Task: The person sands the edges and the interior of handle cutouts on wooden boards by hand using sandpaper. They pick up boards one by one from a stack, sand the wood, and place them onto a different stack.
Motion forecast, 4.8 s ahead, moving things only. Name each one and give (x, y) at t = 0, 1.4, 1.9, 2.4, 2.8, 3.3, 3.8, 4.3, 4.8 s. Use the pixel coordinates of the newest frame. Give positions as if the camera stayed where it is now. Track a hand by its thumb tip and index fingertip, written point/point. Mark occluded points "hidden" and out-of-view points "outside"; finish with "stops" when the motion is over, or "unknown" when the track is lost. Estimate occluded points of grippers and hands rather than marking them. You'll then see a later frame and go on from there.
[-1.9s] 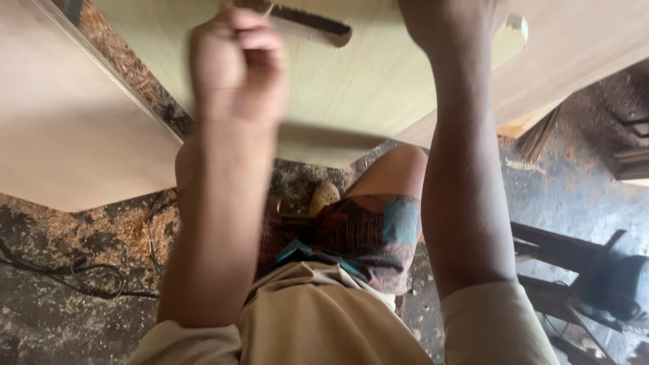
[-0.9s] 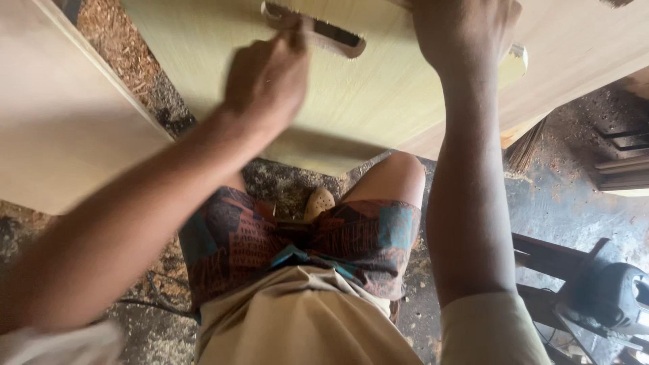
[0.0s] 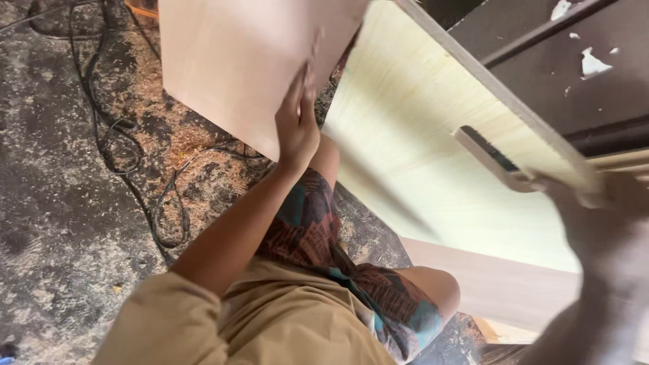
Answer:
pale yellow wooden board with handle cutout: (436, 152) hidden hidden hidden (248, 65) (250, 46) (235, 63) stops
folded reddish-brown sandpaper: (314, 53) hidden hidden hidden outside outside (402, 187) (424, 251) (432, 246)

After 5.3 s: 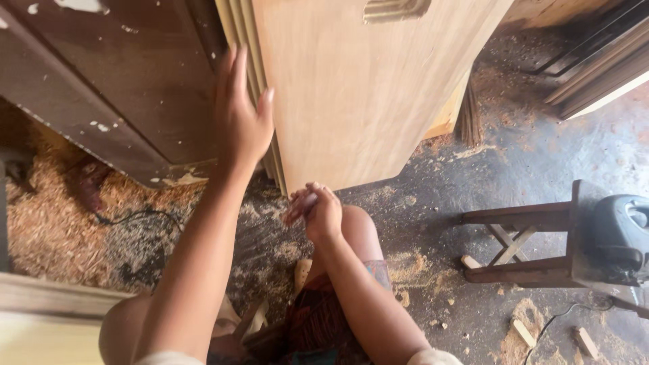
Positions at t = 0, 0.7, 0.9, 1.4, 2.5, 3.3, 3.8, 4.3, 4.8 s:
pinkish plywood board with purple mark: (365, 86) (376, 93) (395, 136) (310, 157) (234, 189) (240, 175) (230, 181) (232, 175) (235, 172)
folded reddish-brown sandpaper: (302, 207) (439, 157) (477, 145) (395, 163) (174, 205) (197, 198) (172, 190) (207, 168) (199, 172)
left hand: (270, 92)/(240, 53) (319, 42)/outside (324, 101)/(302, 68) (96, 192)/(99, 191) (159, 243)/(133, 178) (122, 171)/(102, 147) (114, 175)/(68, 157) (106, 172)/(69, 178) (109, 173)/(66, 178)
right hand: (316, 185)/(309, 183) (457, 133)/(457, 133) (510, 115)/(514, 108) (425, 114)/(406, 131) (216, 177)/(219, 179) (215, 217)/(202, 203) (206, 219)/(164, 192) (194, 189)/(189, 173) (195, 193)/(186, 170)

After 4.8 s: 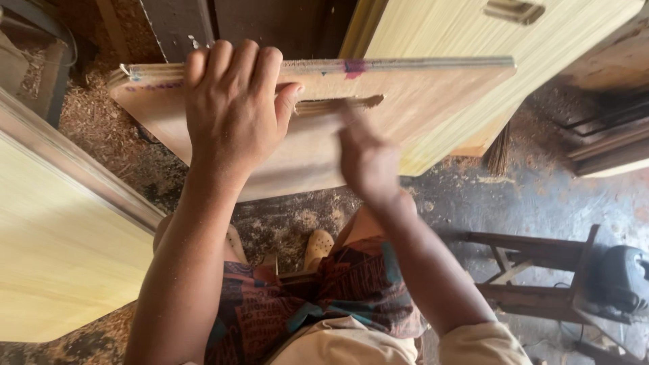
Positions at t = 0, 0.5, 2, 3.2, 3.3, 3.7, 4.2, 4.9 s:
pinkish plywood board with purple mark: (309, 137) (301, 141) (299, 147) (317, 154) (311, 149) (303, 151) (313, 152) (311, 142)
folded reddish-brown sandpaper: (348, 112) (325, 111) (321, 114) (275, 152) (270, 174) (268, 169) (273, 152) (260, 151)
left hand: (294, 84)/(265, 77) (289, 82)/(261, 70) (291, 83)/(259, 71) (280, 86)/(252, 76) (277, 86)/(248, 68) (270, 84)/(240, 68) (275, 82)/(249, 66) (258, 79)/(235, 72)
right hand: (336, 131)/(337, 107) (334, 130)/(330, 108) (311, 125)/(308, 112) (287, 120)/(272, 101) (281, 130)/(267, 109) (271, 131)/(260, 108) (274, 117)/(263, 108) (267, 118)/(257, 98)

